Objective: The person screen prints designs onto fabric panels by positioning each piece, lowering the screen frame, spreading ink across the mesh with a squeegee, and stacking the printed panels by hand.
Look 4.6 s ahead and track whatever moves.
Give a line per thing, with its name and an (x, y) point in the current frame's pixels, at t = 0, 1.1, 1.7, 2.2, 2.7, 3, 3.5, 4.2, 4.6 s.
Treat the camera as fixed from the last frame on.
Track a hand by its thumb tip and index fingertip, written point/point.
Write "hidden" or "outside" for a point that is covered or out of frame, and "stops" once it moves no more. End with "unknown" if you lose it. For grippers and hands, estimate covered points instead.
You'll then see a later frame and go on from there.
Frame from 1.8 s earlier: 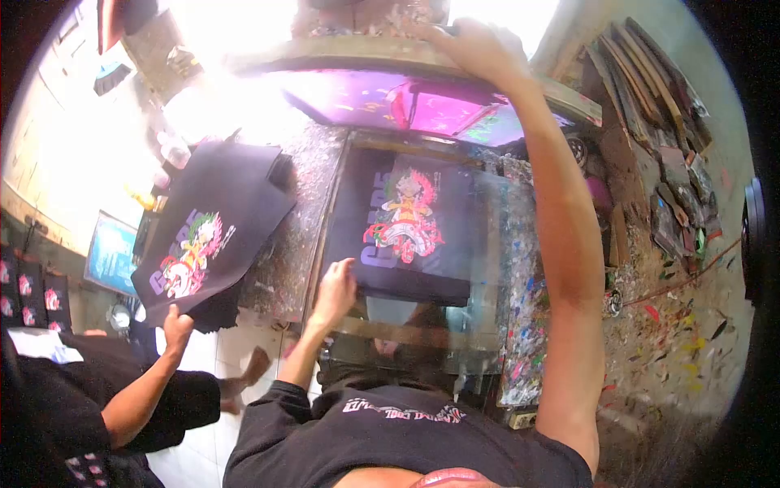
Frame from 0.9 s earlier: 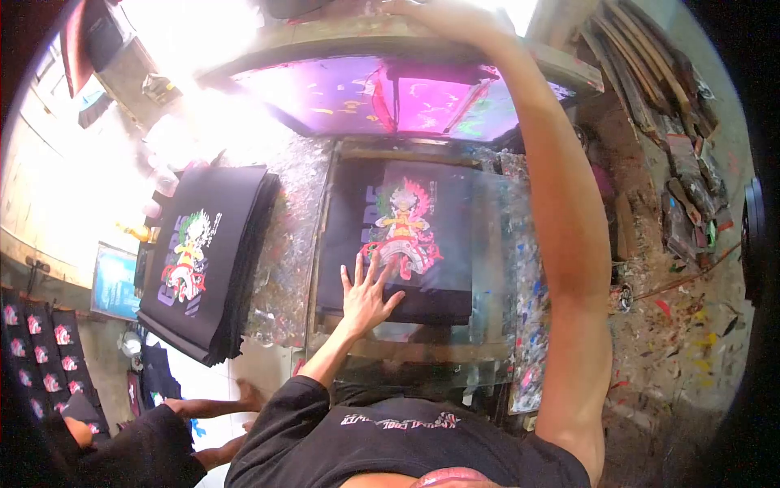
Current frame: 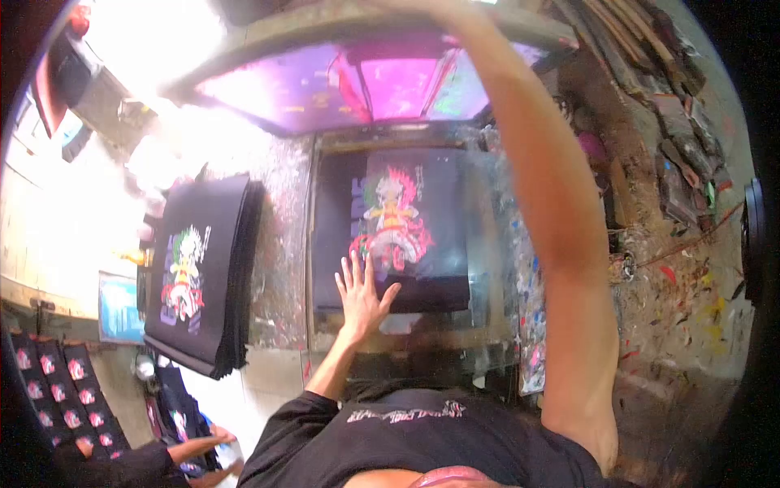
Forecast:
wooden screen printing frame: (372, 81) (378, 230) (379, 228) (373, 225) (376, 110) (352, 96) (332, 104) (373, 99) (369, 86)
small squeegee: hidden (392, 205) (398, 239) (390, 273) (363, 31) (359, 0) (355, 11) (349, 1) hidden
black printed fabric panel: (391, 229) hidden hidden (369, 321) (394, 237) (348, 277) (206, 309) (189, 298) (189, 298)
black printed fabric panel: hidden hidden hidden hidden hidden hidden (354, 262) (391, 232) (391, 228)
left hand: (398, 286)/(368, 252) (357, 323)/(332, 309) (354, 322)/(332, 305) (331, 296)/(298, 277) (366, 305)/(365, 293) (305, 323)/(307, 314) (182, 325)/(158, 304) (373, 259)/(381, 250) (400, 288)/(387, 251)
right hand: (332, 7)/outside (383, 209)/(388, 199) (385, 243)/(407, 233) (372, 282)/(404, 260) (327, 48)/(394, 44) (325, 13)/(389, 15) (326, 16)/(400, 18) (339, 20)/(385, 13) (326, 5)/outside

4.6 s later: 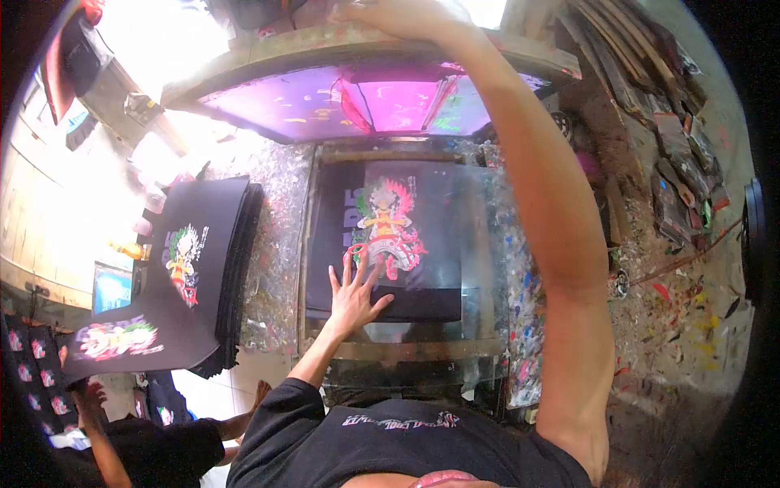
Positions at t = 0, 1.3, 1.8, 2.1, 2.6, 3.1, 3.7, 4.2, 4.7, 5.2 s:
wooden screen printing frame: (369, 98) hidden hidden hidden (371, 101) (377, 230) (367, 238) (370, 234) (375, 238) (363, 227)
small squeegee: hidden hidden hidden hidden hidden (372, 250) (392, 190) (381, 162) (389, 269) (378, 254)
clear plastic alignment sheet with pink print: (427, 226) (427, 226) (427, 226) (427, 226) (427, 225) (531, 219) stops
black printed fabric panel: (385, 238) hidden hidden hidden (379, 301) stops

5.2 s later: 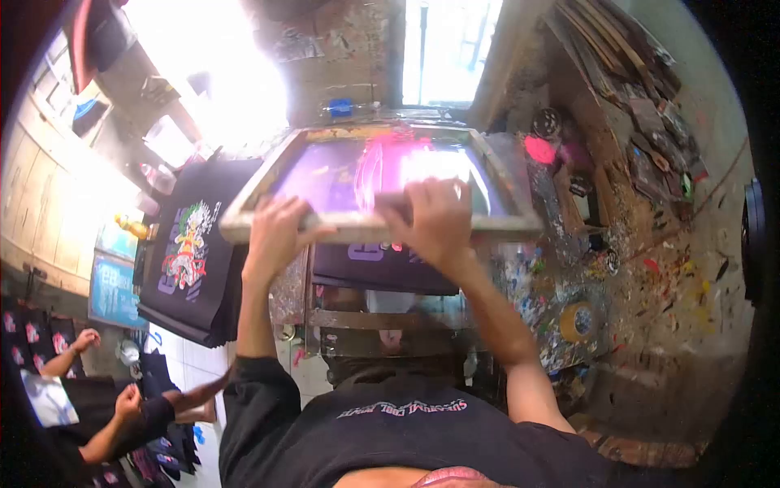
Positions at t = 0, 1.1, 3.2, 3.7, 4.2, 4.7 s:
wooden screen printing frame: (380, 181) (362, 88) (382, 78) (385, 79) (388, 80) (379, 197)
small squeegee: (394, 201) (386, 17) hidden hidden hidden (392, 215)
clear plastic alignment sheet with pink print: (514, 183) (514, 183) (514, 183) (514, 183) (455, 191) (518, 199)
black printed fabric panel: (384, 260) (252, 219) hidden hidden hidden hidden
black printed fabric panel: hidden (376, 215) (388, 207) stops
left hand: (330, 231)/(305, 216) (192, 255)/(167, 233) (387, 274)/(376, 243) unknown
right hand: (382, 210)/(412, 195) (368, 19)/(414, 27) (374, 5)/outside unknown

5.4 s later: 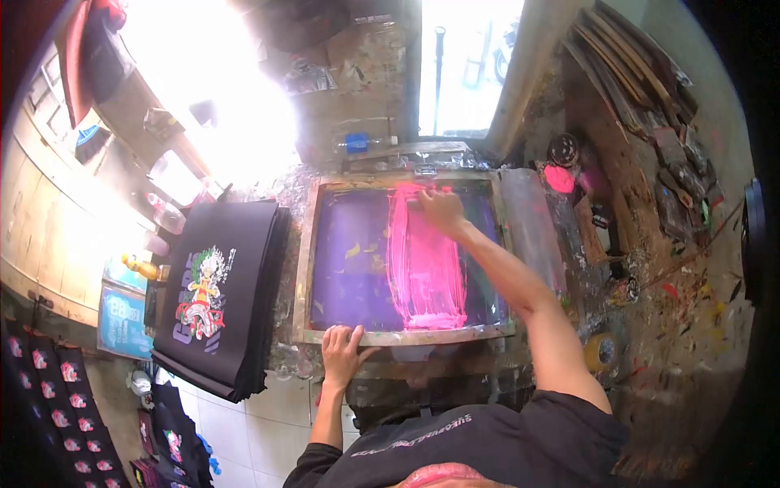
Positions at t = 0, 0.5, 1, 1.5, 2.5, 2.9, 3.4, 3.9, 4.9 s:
wooden screen printing frame: (406, 256) (406, 254) (415, 263) (429, 216) (391, 130) (421, 138) stops
small squeegee: (422, 203) (417, 185) (427, 316) (430, 190) (414, 46) (406, 46) (415, 47) (406, 44) hidden
black printed fabric panel: (423, 261) (423, 261) (423, 261) (423, 261) (277, 292) (218, 312) (218, 312) hidden hidden
left hand: (377, 346)/(360, 328) (376, 348)/(360, 327) (375, 348)/(362, 330) (362, 280)/(345, 257) (204, 337)/(175, 310) (424, 313)/(424, 281) (430, 315)/(418, 286) (415, 332)/(404, 303) (414, 333)/(391, 305)
right hand: (415, 208)/(425, 200) (409, 197)/(419, 184) (421, 327)/(433, 316) (414, 215)/(447, 186) (397, 52)/(441, 56) (393, 63)/(430, 58) (397, 65)/(432, 53) (404, 45)/(435, 44) (407, 50)/(438, 50)

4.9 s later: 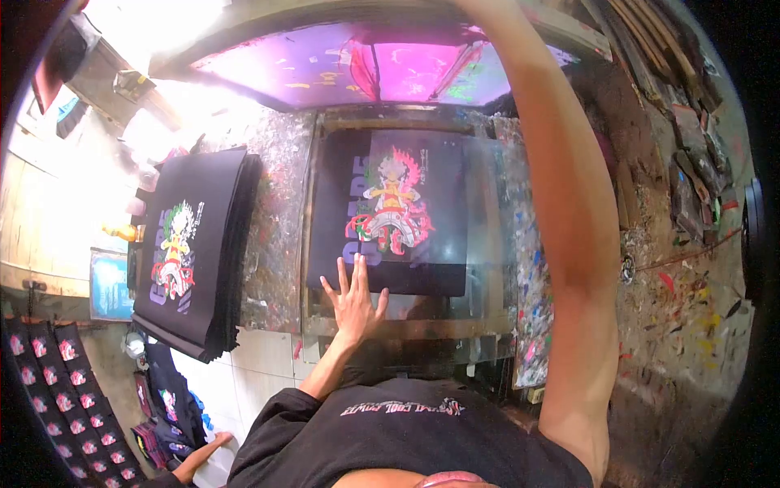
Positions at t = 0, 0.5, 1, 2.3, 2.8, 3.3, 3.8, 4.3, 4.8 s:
wooden screen printing frame: (380, 66) (379, 65) (379, 64) (405, 219) (379, 211) (375, 205) (379, 210) (385, 215) (368, 85)
small squeegee: hidden hidden hidden (390, 254) (391, 181) (389, 159) (397, 217) (392, 271) hidden

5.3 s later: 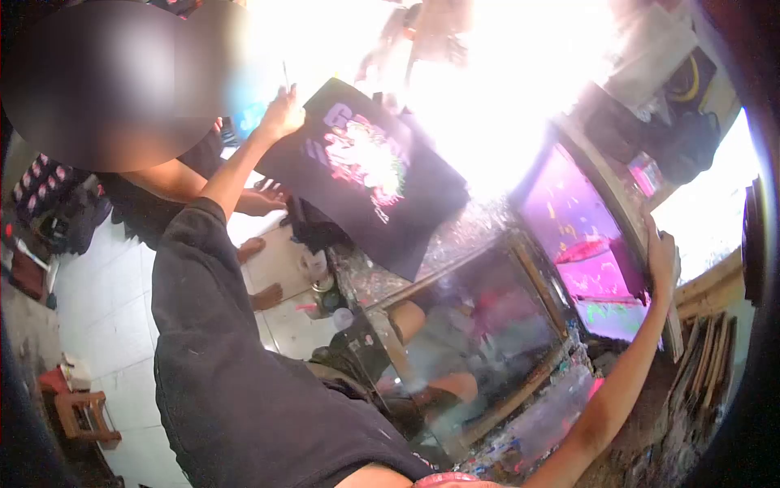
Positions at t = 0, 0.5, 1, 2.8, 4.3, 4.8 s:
wooden screen printing frame: (591, 242) (582, 245) (587, 245) (603, 262) hidden hidden
clear plastic alignment sheet with pink print: (548, 427) (548, 427) (548, 427) (545, 402) (509, 347) (509, 347)
black printed fabric panel: (363, 171) (342, 184) hidden hidden hidden hidden
bunch of black printed fabric panels: (389, 171) (389, 171) (367, 169) (498, 330) hidden hidden
left hand: (298, 110)/(294, 84) (312, 249)/(313, 230) (300, 199)/(321, 183) (502, 445)/(521, 438) unknown
right hand: (648, 215)/(657, 238) (645, 220)/(654, 242) (653, 226)/(657, 228) (641, 204)/(645, 195) unknown

